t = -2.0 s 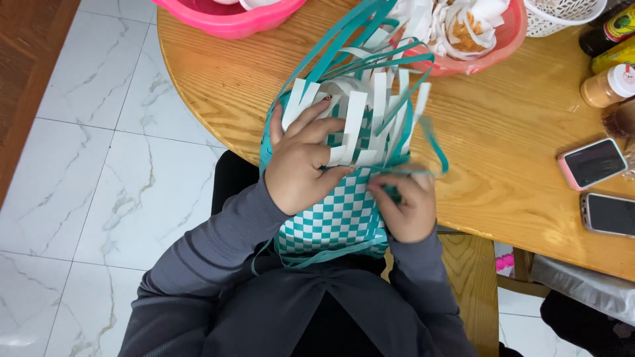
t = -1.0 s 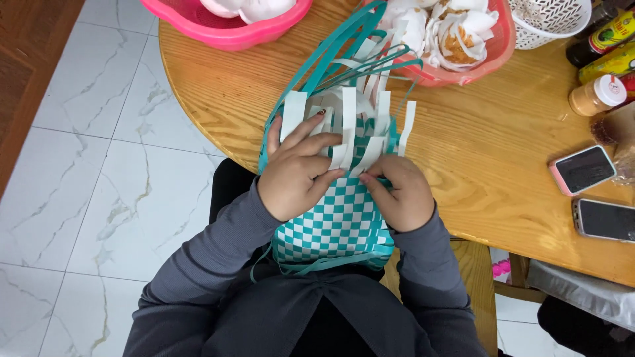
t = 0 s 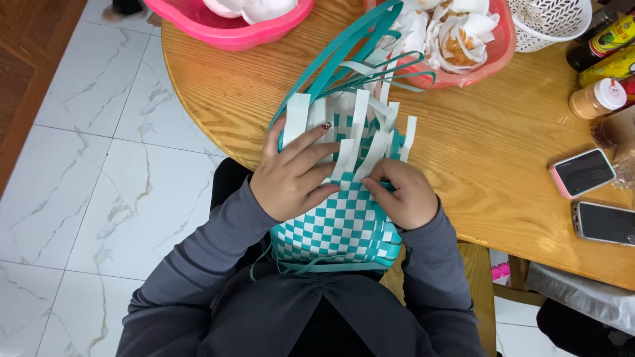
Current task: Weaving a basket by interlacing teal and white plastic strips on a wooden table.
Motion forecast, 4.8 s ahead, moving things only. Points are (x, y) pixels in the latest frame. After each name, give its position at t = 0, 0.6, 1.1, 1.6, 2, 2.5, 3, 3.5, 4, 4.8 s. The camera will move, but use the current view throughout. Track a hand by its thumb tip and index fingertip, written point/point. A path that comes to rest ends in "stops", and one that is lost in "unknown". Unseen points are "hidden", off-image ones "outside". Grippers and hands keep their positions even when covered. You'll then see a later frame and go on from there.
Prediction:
teal and white woven basket: (337, 192) (331, 196) (329, 195) (333, 194) (332, 195) (330, 190) (329, 190) (325, 185) (323, 185) (318, 186)
left hand: (343, 182)/(334, 169) (322, 189)/(311, 169) (313, 185)/(301, 171) (363, 181)/(357, 164) (366, 188)/(359, 178) (361, 180)/(350, 180) (359, 187)/(348, 181) (356, 183)/(342, 185) (353, 180)/(344, 186) (349, 170)/(336, 182)
right hand: (365, 176)/(370, 181) (368, 184)/(377, 190) (358, 181)/(366, 187) (365, 187)/(373, 192) (369, 190)/(388, 192) (364, 183)/(364, 177) (366, 183)/(365, 175) (382, 194)/(376, 180) (370, 169)/(368, 173) (376, 199)/(358, 208)

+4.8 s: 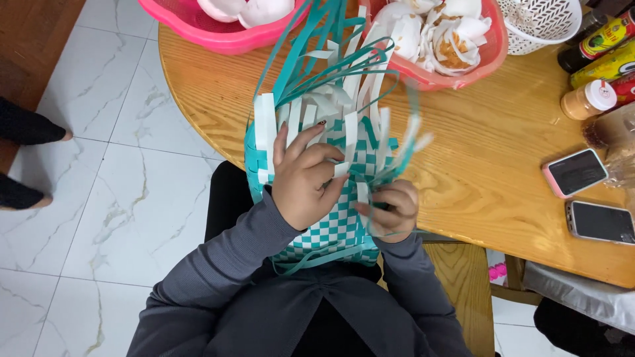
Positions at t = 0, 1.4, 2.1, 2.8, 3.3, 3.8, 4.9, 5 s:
teal and white woven basket: (317, 186) (321, 192) (319, 193) (318, 188) (318, 189) (310, 184) (307, 162) (306, 163)
left hand: (348, 170)/(335, 182) (348, 187)/(339, 178) (347, 189)/(339, 182) (353, 207)/(349, 205) (357, 184)/(359, 165) (347, 158)/(345, 160) (334, 136)/(328, 136) (335, 135)/(329, 134)
right hand: (374, 199)/(357, 209) (364, 170)/(361, 176) (356, 185)/(365, 188) (354, 177)/(363, 180) (364, 183)/(372, 189) (372, 169)/(405, 156) (347, 133)/(351, 134) (347, 133)/(350, 134)

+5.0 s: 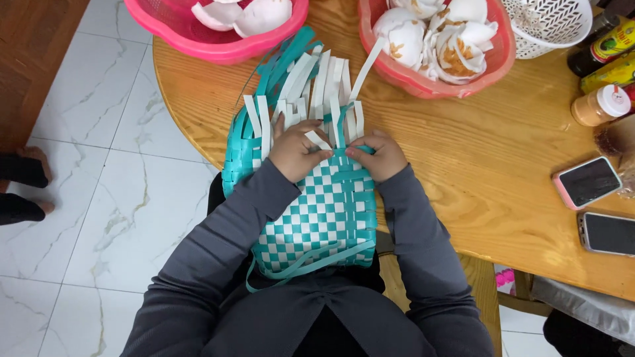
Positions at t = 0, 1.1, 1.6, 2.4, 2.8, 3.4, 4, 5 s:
left hand: (334, 150)/(328, 149) (346, 144)/(339, 143) (340, 144)/(339, 147) (333, 125)/(326, 96) (350, 167)/(347, 161) (345, 160)/(336, 159) (348, 152)/(339, 151) (342, 149)/(328, 165)
right hand: (346, 147)/(349, 148) (351, 150)/(349, 149) (342, 153)/(343, 157) (346, 152)/(344, 156) (348, 152)/(347, 159) (347, 154)/(345, 160) (367, 160)/(382, 127) (377, 165)/(379, 136)

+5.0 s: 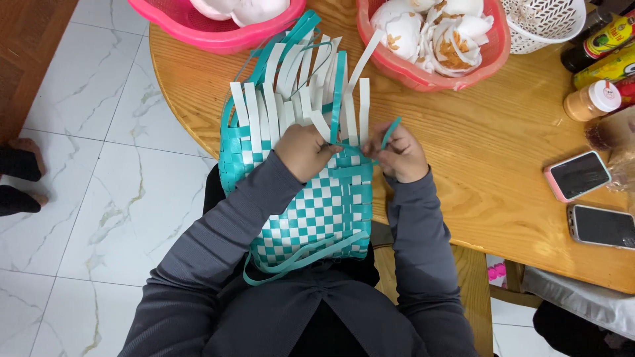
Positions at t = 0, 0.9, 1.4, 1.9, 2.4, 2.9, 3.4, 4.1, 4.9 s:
left hand: (342, 136)/(328, 153) (342, 144)/(335, 155) (343, 141)/(333, 154) (342, 141)/(333, 152) (340, 140)/(323, 156) (335, 143)/(335, 145) (345, 148)/(339, 153) (352, 157)/(350, 154) (347, 150)/(346, 152)
right hand: (375, 154)/(378, 125) (359, 127)/(358, 135) (368, 134)/(363, 128) (366, 132)/(382, 117) (360, 144)/(360, 146) (354, 166)/(354, 161) (342, 132)/(348, 131) (347, 135)/(355, 135) (371, 147)/(369, 154)

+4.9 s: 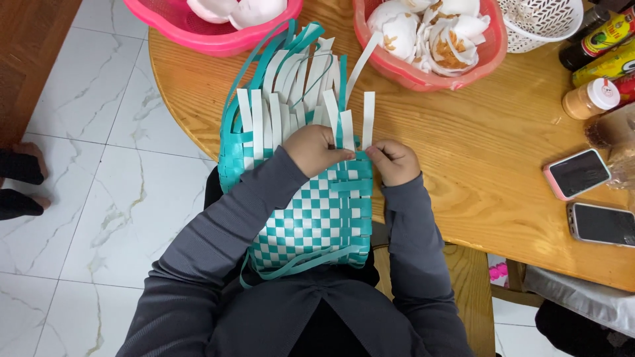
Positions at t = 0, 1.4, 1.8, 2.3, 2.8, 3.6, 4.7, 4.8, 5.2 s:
teal and white woven basket: (301, 178) (302, 178) (302, 178) (301, 177) (303, 176) (267, 201) (305, 171) (307, 172) (305, 165)
left hand: (344, 150)/(344, 152) (348, 147)/(342, 151) (351, 149)/(333, 161) (351, 147)/(330, 159) (349, 144)/(340, 153) (314, 158)/(304, 150) (357, 117)/(351, 126) (361, 113)/(342, 131) (372, 107)/(399, 92)
right hand: (368, 147)/(366, 154) (368, 148)/(369, 156) (369, 147)/(361, 158) (368, 147)/(363, 157) (363, 140)/(363, 144) (302, 162)/(312, 155) (348, 145)/(364, 139) (353, 146)/(370, 142) (351, 141)/(367, 138)

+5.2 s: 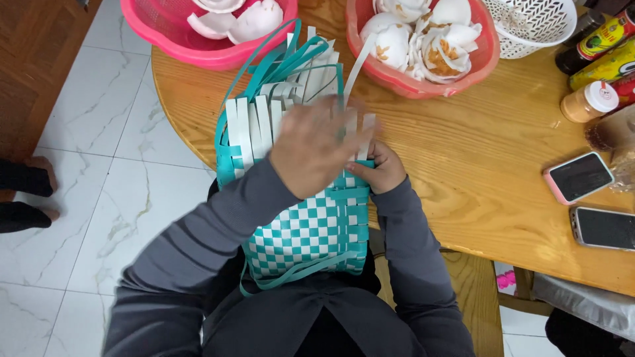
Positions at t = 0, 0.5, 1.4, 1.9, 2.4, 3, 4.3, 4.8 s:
teal and white woven basket: (298, 185) (297, 186) (297, 191) (308, 190) (291, 175) (286, 184) (287, 192) (288, 193)
left hand: (357, 133)/(380, 119) (357, 145)/(352, 132) (318, 159)/(316, 158) (257, 188)/(251, 167) (288, 160)/(270, 111) (303, 200)/(281, 145) (218, 154)/(218, 139) (249, 159)/(223, 125)
right hand: (343, 161)/(359, 158) (345, 164)/(358, 161) (351, 170)/(362, 170) (370, 182)/(382, 174) (339, 123)/(347, 121) (331, 136)/(340, 137) (335, 150)/(345, 150) (340, 150)/(349, 152)

